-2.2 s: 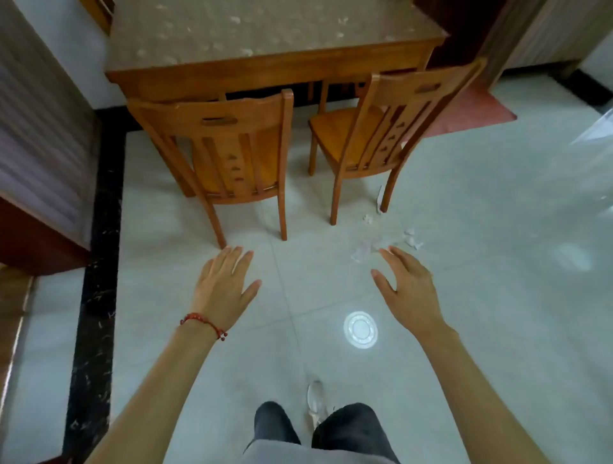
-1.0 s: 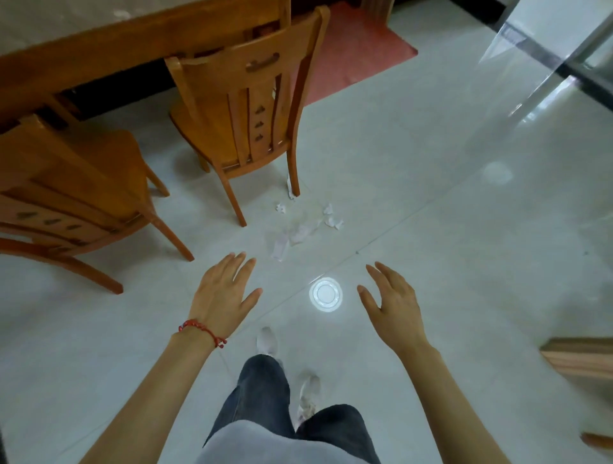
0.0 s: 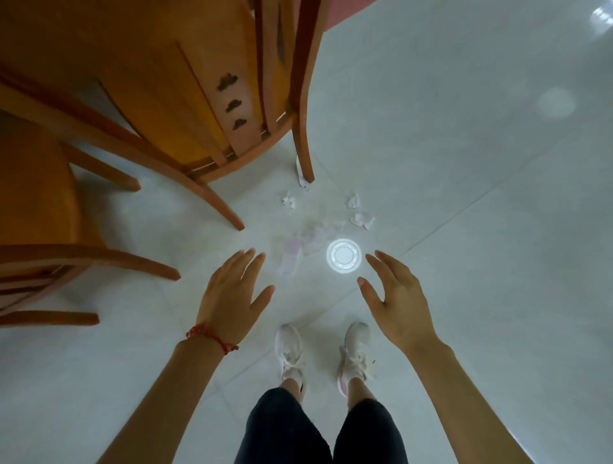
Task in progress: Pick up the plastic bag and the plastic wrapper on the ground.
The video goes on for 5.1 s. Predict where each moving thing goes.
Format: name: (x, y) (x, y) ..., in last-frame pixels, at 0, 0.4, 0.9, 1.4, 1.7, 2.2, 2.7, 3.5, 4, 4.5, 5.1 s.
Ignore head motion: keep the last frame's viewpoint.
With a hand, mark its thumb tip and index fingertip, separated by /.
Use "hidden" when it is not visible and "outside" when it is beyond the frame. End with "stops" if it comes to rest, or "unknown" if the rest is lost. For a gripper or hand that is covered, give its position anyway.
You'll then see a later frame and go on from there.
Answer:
translucent plastic wrapper with purple marks: (289, 255) (289, 255) (289, 255) (289, 255) (284, 260) (277, 264) (279, 260) (278, 273) (270, 286) (278, 275) (179, 322)
clear crumpled plastic bag: (317, 236) (317, 236) (317, 236) (317, 236) (317, 236) (312, 239) (314, 239) (320, 260) (332, 267) (341, 248) (326, 271)
left hand: (276, 281)/(260, 257) (292, 269)/(279, 253) (294, 263)/(281, 248) (297, 256)/(281, 245) (289, 256)/(277, 255) (275, 260)/(275, 259) (277, 257)/(277, 256) (280, 272)/(277, 270) (267, 278)/(267, 275) (266, 266)/(265, 264) (112, 339)/(112, 344)
right hand: (361, 276)/(366, 259) (347, 264)/(351, 251) (332, 257)/(333, 244) (328, 248)/(328, 236) (316, 247)/(316, 233) (313, 234)/(323, 217) (319, 234)/(320, 231) (324, 259)/(328, 259) (334, 263)/(342, 265) (349, 241)/(359, 243) (348, 257)/(362, 270)

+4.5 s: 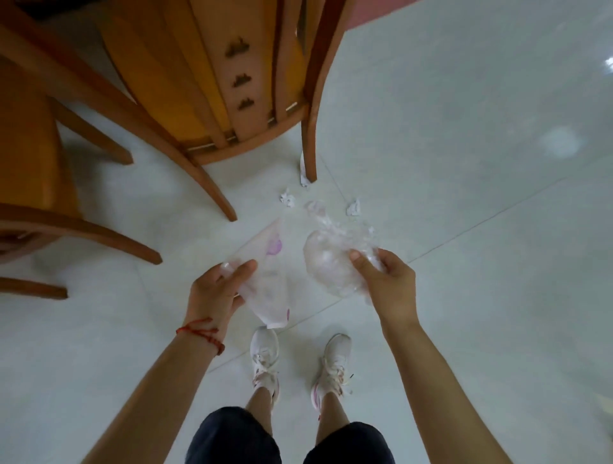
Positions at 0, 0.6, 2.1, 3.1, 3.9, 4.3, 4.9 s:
translucent plastic wrapper with purple marks: (264, 275) (58, 365) hidden hidden hidden hidden outside
clear crumpled plastic bag: (337, 255) (330, 265) outside hidden hidden hidden outside
left hand: (253, 262)/(252, 260) (39, 330)/(38, 336) unknown
right hand: (348, 248)/(357, 252) (354, 267)/(369, 286) unknown

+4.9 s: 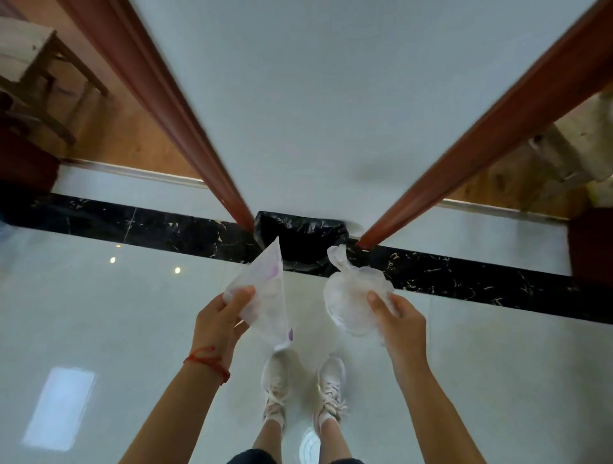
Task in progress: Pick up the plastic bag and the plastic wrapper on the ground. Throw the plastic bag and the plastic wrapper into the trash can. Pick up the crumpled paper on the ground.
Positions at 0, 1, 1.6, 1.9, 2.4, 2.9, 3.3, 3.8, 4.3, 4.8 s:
translucent plastic wrapper with purple marks: (265, 293) (258, 263) (285, 252) (299, 239) (313, 241) (313, 241) (313, 241) hidden hidden hidden
clear crumpled plastic bag: (356, 298) (303, 236) (296, 245) (296, 245) (296, 245) (296, 245) (296, 245) hidden hidden hidden
left hand: (250, 288)/(255, 287) (248, 257)/(250, 256) (278, 245)/(277, 253) (285, 233)/(281, 248) (294, 266)/(282, 248) (303, 277)/(287, 244) (334, 302)/(301, 255) (394, 272)/(359, 218) (538, 337)/(459, 268) unknown
right hand: (369, 290)/(374, 297) (322, 240)/(335, 242) (349, 256)/(355, 251) (352, 252)/(358, 248) (342, 263)/(353, 247) (367, 278)/(380, 252) (435, 307)/(439, 277) (535, 312)/(535, 276) outside unknown

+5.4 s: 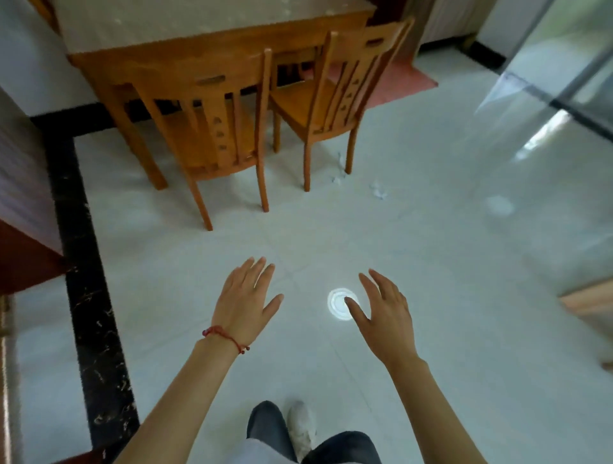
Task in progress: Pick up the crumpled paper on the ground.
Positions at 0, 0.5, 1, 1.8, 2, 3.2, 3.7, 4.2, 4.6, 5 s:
left hand: (279, 293)/(266, 276) (331, 284)/(320, 266) (376, 222)/(364, 207) (395, 129)/(387, 119) (396, 115)/(388, 106) (386, 125)/(376, 127) (362, 165)/(355, 164) (348, 176)/(342, 172) (338, 183)/(332, 177) (340, 183)/(337, 178)
right hand: (349, 297)/(360, 280) (406, 312)/(417, 299) (446, 240)/(456, 230) (443, 138)/(449, 133) (442, 126)/(447, 123) (411, 126)/(411, 134) (386, 168)/(388, 168) (376, 185)/(378, 183) stops

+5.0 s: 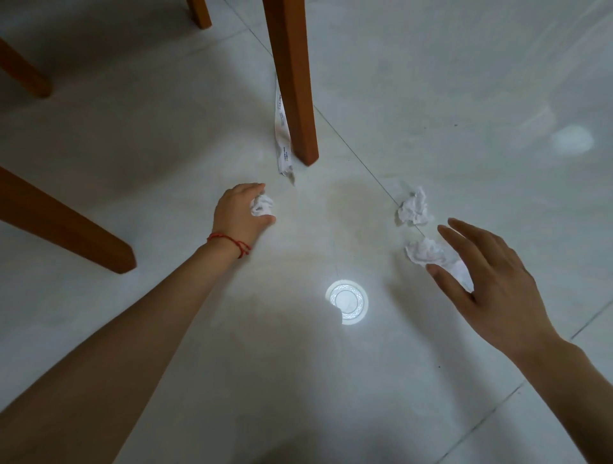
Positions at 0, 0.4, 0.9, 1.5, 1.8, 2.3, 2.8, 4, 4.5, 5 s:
small crumpled white paper ball: (261, 205) (282, 221) (334, 243) (327, 251) (330, 264) (340, 291) hidden hidden hidden hidden
elongated crumpled white paper: (436, 257) (436, 257) (427, 254) (413, 257) (402, 275) (480, 304) hidden hidden hidden hidden
left hand: (275, 214)/(263, 188) (289, 218)/(284, 207) (342, 237)/(343, 230) (337, 244)/(332, 238) (339, 257)/(335, 248) (354, 282)/(339, 263) unknown
right hand: (433, 262)/(439, 229) (443, 264)/(447, 235) (418, 254)/(443, 235) (404, 248)/(420, 268) (399, 264)/(409, 285) (485, 275)/(482, 311) unknown

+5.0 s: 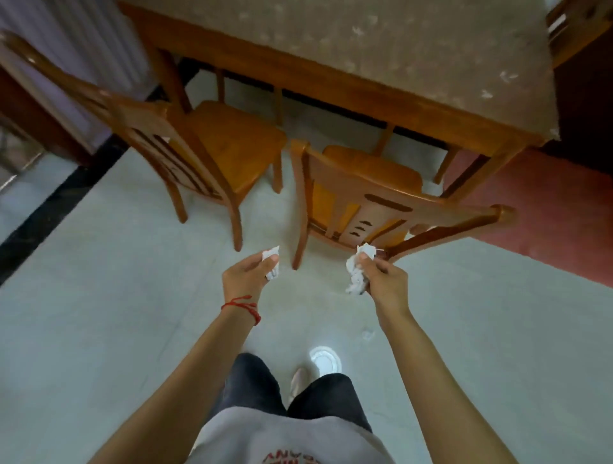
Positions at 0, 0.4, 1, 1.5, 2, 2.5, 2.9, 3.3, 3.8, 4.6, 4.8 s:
small crumpled white paper ball: (271, 262) (141, 329) outside outside outside outside outside outside outside outside outside
elongated crumpled white paper: (359, 269) (231, 286) outside outside outside outside outside outside outside outside outside
left hand: (275, 255)/(273, 255) (143, 319)/(141, 316) outside outside outside outside outside outside outside outside outside
right hand: (358, 253)/(354, 265) (220, 273)/(226, 290) outside outside outside outside outside outside outside outside outside

